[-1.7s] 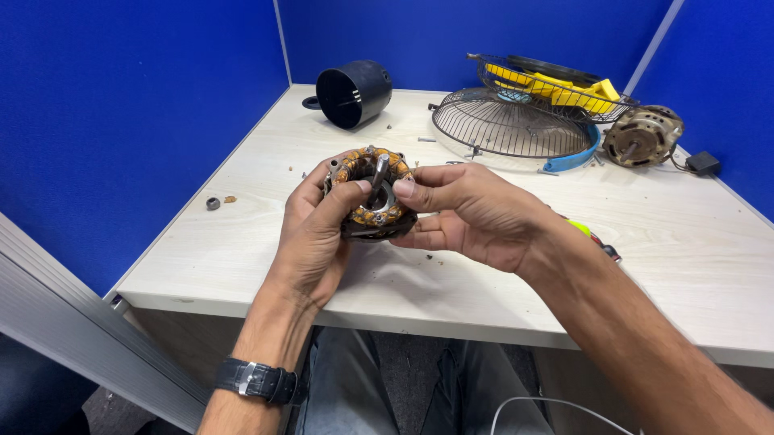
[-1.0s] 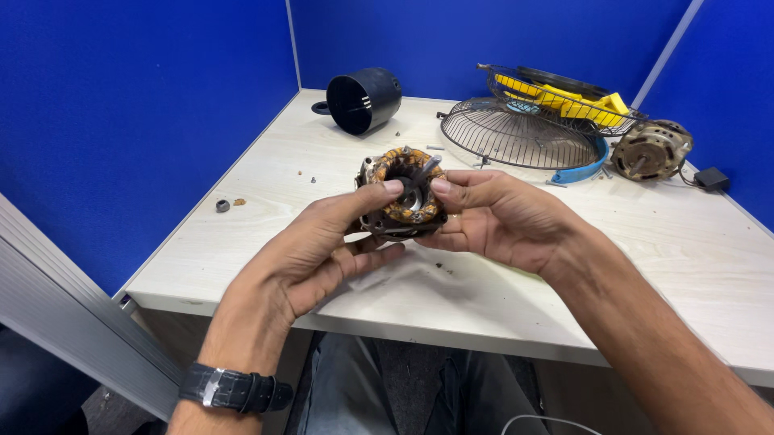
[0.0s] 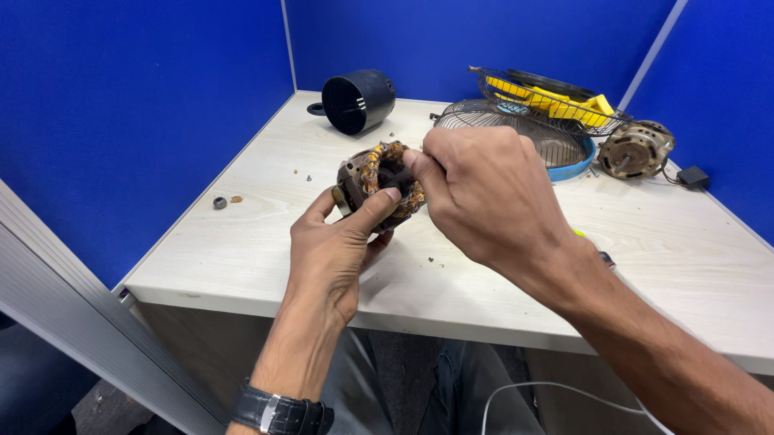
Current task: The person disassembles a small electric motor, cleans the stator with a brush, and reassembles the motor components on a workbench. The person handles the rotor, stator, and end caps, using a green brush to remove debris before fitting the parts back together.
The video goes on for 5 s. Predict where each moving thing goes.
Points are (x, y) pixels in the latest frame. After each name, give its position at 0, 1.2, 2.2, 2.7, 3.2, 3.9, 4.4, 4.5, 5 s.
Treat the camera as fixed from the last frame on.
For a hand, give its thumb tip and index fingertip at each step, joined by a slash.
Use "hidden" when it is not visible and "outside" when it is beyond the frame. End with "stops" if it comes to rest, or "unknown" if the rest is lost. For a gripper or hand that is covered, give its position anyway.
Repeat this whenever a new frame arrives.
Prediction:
copper-wound motor stator: (381, 185) (368, 162) (366, 178) (372, 188) (383, 196) (381, 193) (385, 195) (384, 196) (377, 195)
rotor with steel shaft: (394, 180) (390, 162) (380, 169) (387, 170) (404, 183) (408, 184) (408, 188) (408, 188) (424, 183)
silver motor end cap: (464, 173) (464, 173) (458, 195) (483, 139) (469, 147) (437, 167) (432, 174) (431, 174) (428, 186)
brass-tinted motor end cap: (342, 199) (328, 179) (327, 191) (335, 198) (347, 203) stops
left hand: (395, 197)/(376, 190) (387, 188)/(358, 169) (375, 183)/(362, 189) (381, 182)/(371, 197) (394, 195)/(383, 205) (397, 197)/(383, 206) (400, 201)/(383, 208) stops
right hand: (406, 149)/(438, 174) (416, 161)/(425, 149) (451, 189)/(493, 171) (468, 160)/(520, 105) (465, 190)/(476, 93) (443, 209)/(434, 119) (443, 216)/(418, 131) (448, 217)/(415, 131) (438, 229)/(406, 146)

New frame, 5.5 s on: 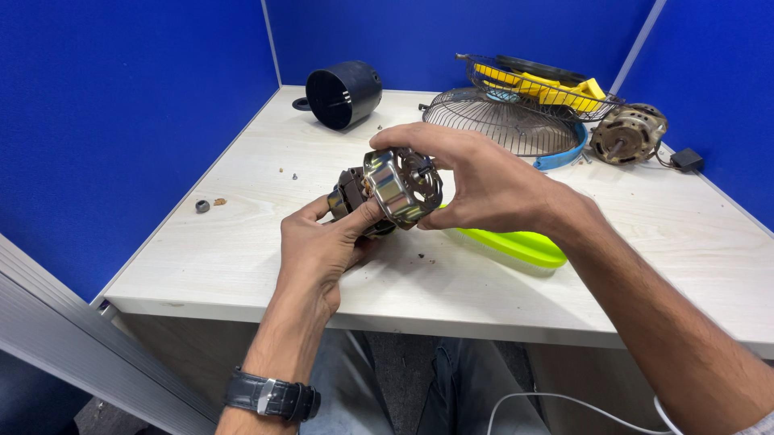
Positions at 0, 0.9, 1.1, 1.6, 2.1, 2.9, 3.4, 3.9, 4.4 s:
copper-wound motor stator: (358, 193) (355, 198) (353, 205) (353, 197) (344, 193) (412, 132) (410, 179) (384, 110) (391, 217)
rotor with steel shaft: (423, 170) (414, 179) (412, 181) (418, 180) (408, 184) (440, 238) (417, 234) (424, 204) (383, 140)
silver motor end cap: (404, 186) (390, 193) (388, 194) (393, 194) (387, 189) (423, 183) (413, 206) (399, 152) (388, 175)
brass-tinted motor end cap: (337, 202) (347, 218) (345, 219) (349, 221) (332, 203) (394, 101) (403, 135) (373, 91) (393, 236)
left hand: (381, 207)/(367, 205) (342, 188)/(370, 199) (343, 185)/(369, 193) (360, 187)/(374, 208) (388, 202)/(372, 200) (409, 232)/(388, 101) (400, 223)/(386, 112) (395, 195)/(360, 116) (364, 168)/(369, 204)
right hand: (416, 235)/(372, 145) (401, 238)/(372, 154) (401, 240)/(365, 163) (404, 240)/(372, 159) (398, 232)/(409, 123) (452, 229)/(426, 92) (404, 200)/(433, 105) (424, 207)/(408, 98) (412, 144)/(409, 182)

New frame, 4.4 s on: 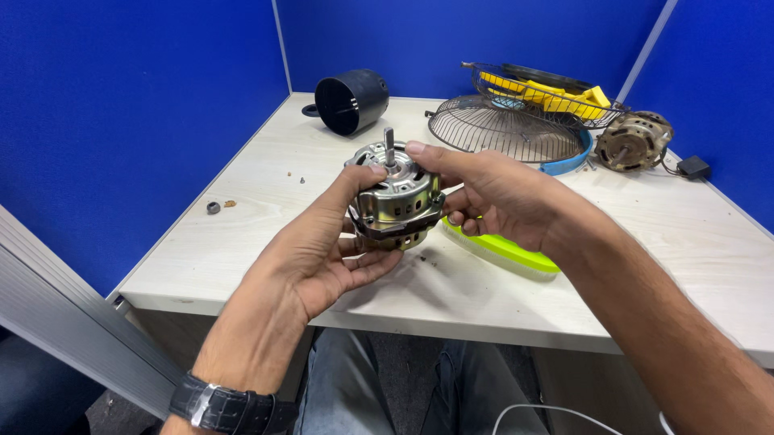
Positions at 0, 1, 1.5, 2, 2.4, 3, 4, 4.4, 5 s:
copper-wound motor stator: (397, 222) (428, 119) (407, 108) (404, 234) (407, 240) (401, 237) (335, 178) (372, 159) (415, 195)
rotor with steel shaft: (389, 147) (424, 202) (434, 203) (429, 160) (401, 164) (407, 167) (405, 169) (405, 201) (402, 229)
silver motor end cap: (394, 181) (423, 161) (416, 150) (415, 182) (406, 194) (404, 193) (377, 177) (386, 180) (410, 212)
brass-tinted motor end cap: (399, 240) (427, 66) (393, 82) hidden hidden hidden hidden (360, 130) (411, 137)
left hand: (371, 175)/(376, 210) (406, 166)/(392, 38) (406, 190)/(365, 93) (400, 189)/(392, 218) (386, 173)/(409, 217) (386, 178)/(404, 217) (389, 180)/(336, 191) (396, 204)/(349, 117) (400, 211)/(436, 126)
right hand: (418, 152)/(415, 189) (439, 173)/(460, 33) (443, 188)/(426, 78) (446, 164)/(424, 187) (430, 156)/(419, 190) (417, 143)/(406, 134) (411, 172)/(421, 169) (475, 117)/(439, 168) (441, 97)/(421, 132)

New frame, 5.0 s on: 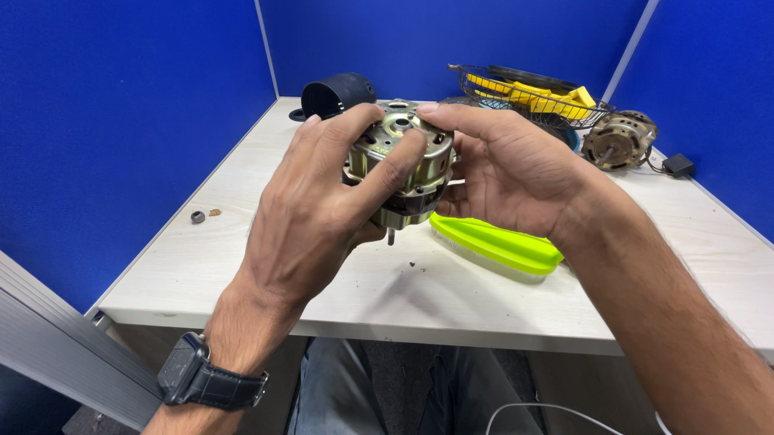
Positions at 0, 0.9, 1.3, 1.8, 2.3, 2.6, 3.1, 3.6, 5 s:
copper-wound motor stator: (405, 202) (272, 129) (316, 161) (347, 202) (346, 205) (343, 202) (331, 205) (330, 200) (404, 237)
rotor with steel shaft: (392, 236) (354, 148) (383, 169) (413, 151) (439, 137) (445, 149) (432, 190) (421, 173) (446, 179)
silver motor end cap: (400, 219) (318, 136) (359, 161) (382, 164) (455, 135) (460, 145) (419, 203) (407, 186) (399, 192)
brass-tinted motor end cap: (400, 145) (258, 129) (304, 163) (322, 214) (342, 245) (340, 239) (327, 245) (327, 235) (320, 206)
left hand: (390, 218)/(424, 135) (330, 156)/(296, 121) (369, 177)/(337, 157) (358, 186)/(349, 193) (327, 192)/(354, 212) (311, 193)/(351, 206) (286, 190)/(347, 201) (283, 190)/(348, 194) (283, 180)/(335, 227)
right hand: (429, 106)/(411, 139) (392, 138)/(379, 178) (400, 161)/(394, 192) (430, 122)/(428, 159) (501, 114)/(515, 143) (501, 114)/(517, 146) (443, 148)/(458, 194) (421, 146)/(433, 183) (402, 268)/(404, 202)

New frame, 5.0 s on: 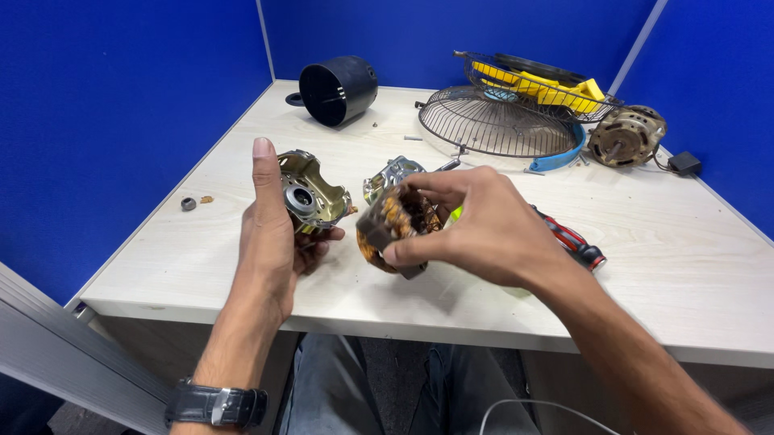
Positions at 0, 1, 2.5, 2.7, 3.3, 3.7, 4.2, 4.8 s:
rotor with steel shaft: (445, 167) (415, 133) (250, 64) (256, 61) (268, 121) (288, 148) (443, 128) (458, 153)
silver motor end cap: (394, 180) (424, 131) (515, 78) (435, 135) (394, 175) (399, 182) stops
brass-tinted motor end cap: (308, 193) (325, 203) (325, 203) (325, 203) (325, 203) (325, 203) (325, 203) (315, 173)
left hand: (268, 164)/(325, 215) (351, 125)/(320, 115) (250, 47)/(265, 75) (211, 40)/(271, 70) (222, 97)/(281, 124) (267, 124)/(297, 156) (329, 149)/(283, 159) (337, 214)/(291, 149)
right hand: (396, 261)/(400, 191) (471, 125)/(456, 130) (494, 63)/(487, 61) (418, 147)/(446, 113) (380, 193)/(414, 168) (371, 130)/(375, 125) (457, 78)/(437, 96) (440, 124)/(428, 125)

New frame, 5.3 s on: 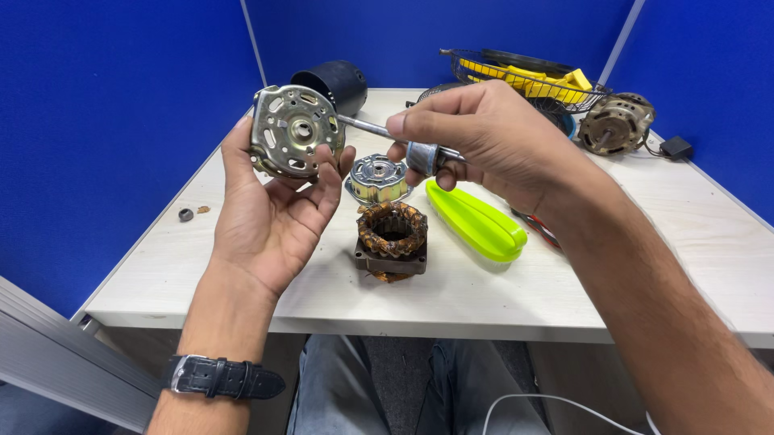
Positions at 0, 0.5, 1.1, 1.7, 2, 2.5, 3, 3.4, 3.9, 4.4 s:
copper-wound motor stator: (392, 239) (392, 239) (392, 239) (392, 239) (392, 239) (392, 239) (392, 239) (387, 238) (422, 141) (392, 125)
rotor with steel shaft: (423, 157) (426, 150) (440, 71) (404, 95) (385, 128) (386, 152) (359, 138) (288, 136) (320, 163) (378, 185)
brass-tinted motor end cap: (298, 132) (293, 131) (325, 164) (365, 170) (359, 158) (367, 159) (350, 151) (275, 151) (302, 178) (361, 200)
left hand: (243, 111)/(328, 139) (240, 112)/(328, 144) (358, 208)/(315, 123) (394, 211)/(359, 139) (402, 193)/(366, 136) (403, 186)/(365, 137) (382, 167)/(346, 133) (307, 156)/(268, 128) (331, 188)/(300, 149) (394, 209)/(358, 157)
right hand: (397, 128)/(395, 142) (396, 116)/(393, 136) (407, 92)/(418, 78) (372, 99)/(386, 93) (368, 159)/(369, 114) (399, 114)/(388, 92) (381, 66)/(377, 51) (386, 282)/(383, 200) (430, 155)/(420, 97) (412, 113)/(388, 79)

